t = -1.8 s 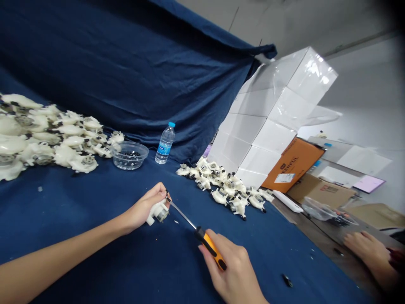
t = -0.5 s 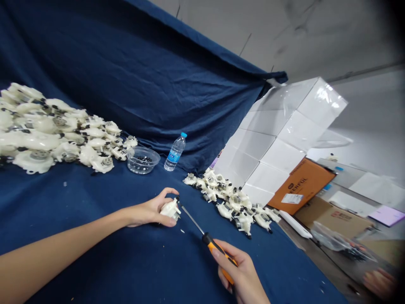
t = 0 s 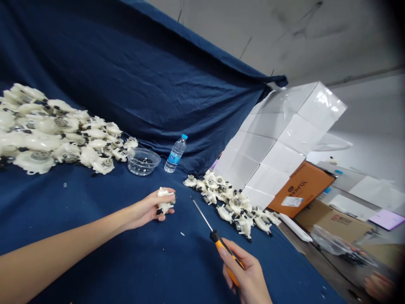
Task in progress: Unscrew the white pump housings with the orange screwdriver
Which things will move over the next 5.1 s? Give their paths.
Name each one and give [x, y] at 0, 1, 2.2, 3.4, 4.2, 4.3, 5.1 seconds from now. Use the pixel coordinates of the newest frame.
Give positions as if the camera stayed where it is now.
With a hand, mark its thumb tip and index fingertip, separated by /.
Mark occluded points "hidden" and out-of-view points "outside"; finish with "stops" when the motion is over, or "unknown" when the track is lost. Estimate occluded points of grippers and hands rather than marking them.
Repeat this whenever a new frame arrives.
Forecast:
orange and black screwdriver: [216, 238] [219, 238] [208, 248] [208, 248] [207, 254] stops
white pump housing: [165, 202] [169, 202] [170, 220] stops
left hand: [174, 197]/[175, 192] [167, 180]/[181, 200] [179, 198]/[184, 209] [179, 198]/[181, 206] [178, 199]/[180, 213] [178, 199]/[180, 212] [178, 203]/[181, 212]
right hand: [220, 244]/[214, 239] [224, 245]/[218, 254] [214, 254]/[206, 248] [214, 253]/[207, 251] [216, 254]/[202, 266] [217, 255]/[202, 269] [215, 254]/[205, 266]

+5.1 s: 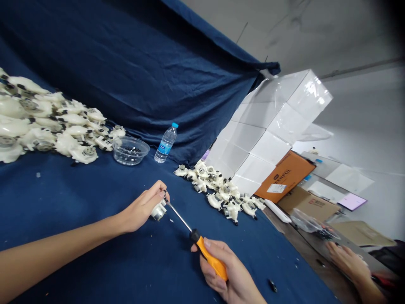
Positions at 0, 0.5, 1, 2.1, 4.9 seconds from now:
orange and black screwdriver: [196, 236] [194, 239] [197, 239] [198, 239] [213, 226]
white pump housing: [159, 209] [158, 209] [158, 211] [158, 211] [202, 247]
left hand: [167, 190]/[169, 199] [166, 190]/[168, 199] [166, 191]/[168, 200] [165, 191]/[165, 200] [205, 215]/[216, 226]
right hand: [203, 237]/[193, 249] [194, 251]/[195, 238] [201, 239]/[192, 252] [209, 237]/[194, 242] [223, 233]/[221, 223]

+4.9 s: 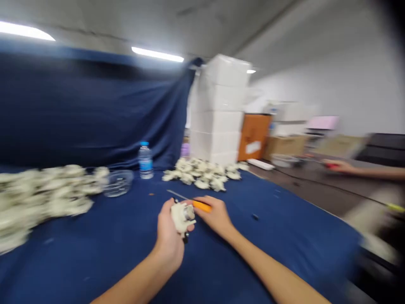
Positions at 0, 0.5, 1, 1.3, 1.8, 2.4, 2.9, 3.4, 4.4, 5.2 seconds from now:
orange and black screwdriver: [193, 203] [201, 203] [228, 194] [237, 192] [237, 189] [233, 193] [228, 192] [194, 203] [182, 223] [186, 224]
white pump housing: [182, 218] outside hidden hidden hidden hidden hidden hidden hidden hidden
white pump housing: hidden hidden hidden hidden [202, 194] [187, 226] [175, 246] [156, 232] [146, 220] [148, 224]
left hand: [177, 198]/[188, 201] outside [234, 199]/[239, 193] [207, 182]/[205, 174] [205, 194]/[202, 192] [196, 227]/[187, 214] [183, 264]/[184, 237] [157, 208]/[165, 215] [145, 204]/[148, 206] [147, 206]/[156, 211]
right hand: [200, 203]/[199, 198] [203, 208]/[204, 201] [223, 188]/[222, 187] [237, 185]/[235, 185] [238, 185]/[235, 185] [233, 186]/[229, 186] [228, 186]/[223, 190] [193, 208]/[195, 201] [183, 228]/[182, 221] [186, 233]/[185, 228]

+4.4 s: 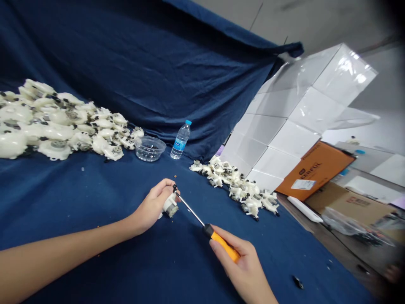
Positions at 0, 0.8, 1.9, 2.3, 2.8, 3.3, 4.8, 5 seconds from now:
orange and black screwdriver: [209, 231] [212, 235] [213, 231] [209, 238] [217, 227] [216, 230] [223, 230] [221, 232]
white pump housing: [170, 203] [172, 209] [172, 209] [171, 209] [172, 206] [172, 199] [166, 194] [165, 201]
left hand: [176, 186]/[176, 189] [179, 190]/[183, 200] [177, 190]/[181, 200] [177, 190]/[181, 200] [181, 200]/[185, 189] [179, 193]/[184, 183] [168, 177]/[178, 182] [169, 180]/[181, 186]
right hand: [210, 239]/[206, 227] [211, 247]/[208, 239] [214, 245]/[211, 234] [215, 233]/[203, 250] [218, 235]/[217, 224] [222, 228]/[216, 236] [231, 230]/[228, 241] [229, 233]/[226, 243]

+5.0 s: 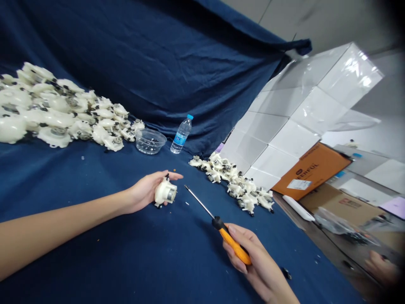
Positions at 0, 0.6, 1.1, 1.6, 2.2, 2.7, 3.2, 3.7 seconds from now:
orange and black screwdriver: [218, 224] [211, 226] [210, 227] [210, 227] [209, 232] [209, 232] [207, 234] [206, 235]
white pump housing: [165, 193] [167, 200] [166, 203] stops
left hand: [170, 172]/[181, 178] [177, 181]/[176, 187] [177, 181]/[176, 188] [177, 181]/[176, 188] [176, 183]/[178, 194] stops
right hand: [226, 224]/[222, 234] [217, 226]/[214, 239] [216, 228]/[215, 244] [217, 228]/[208, 234] [217, 229]/[210, 241] [211, 243]/[212, 228] [212, 250]/[210, 228] [211, 248]/[205, 231]

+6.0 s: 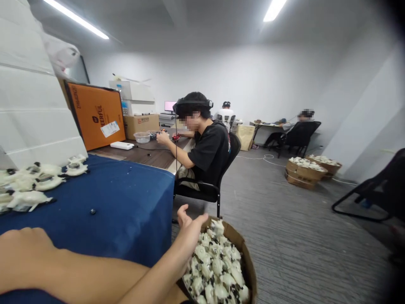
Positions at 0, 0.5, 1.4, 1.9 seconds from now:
orange and black screwdriver: hidden outside [13, 194] outside
left hand: [203, 212]/[189, 206] outside outside unknown

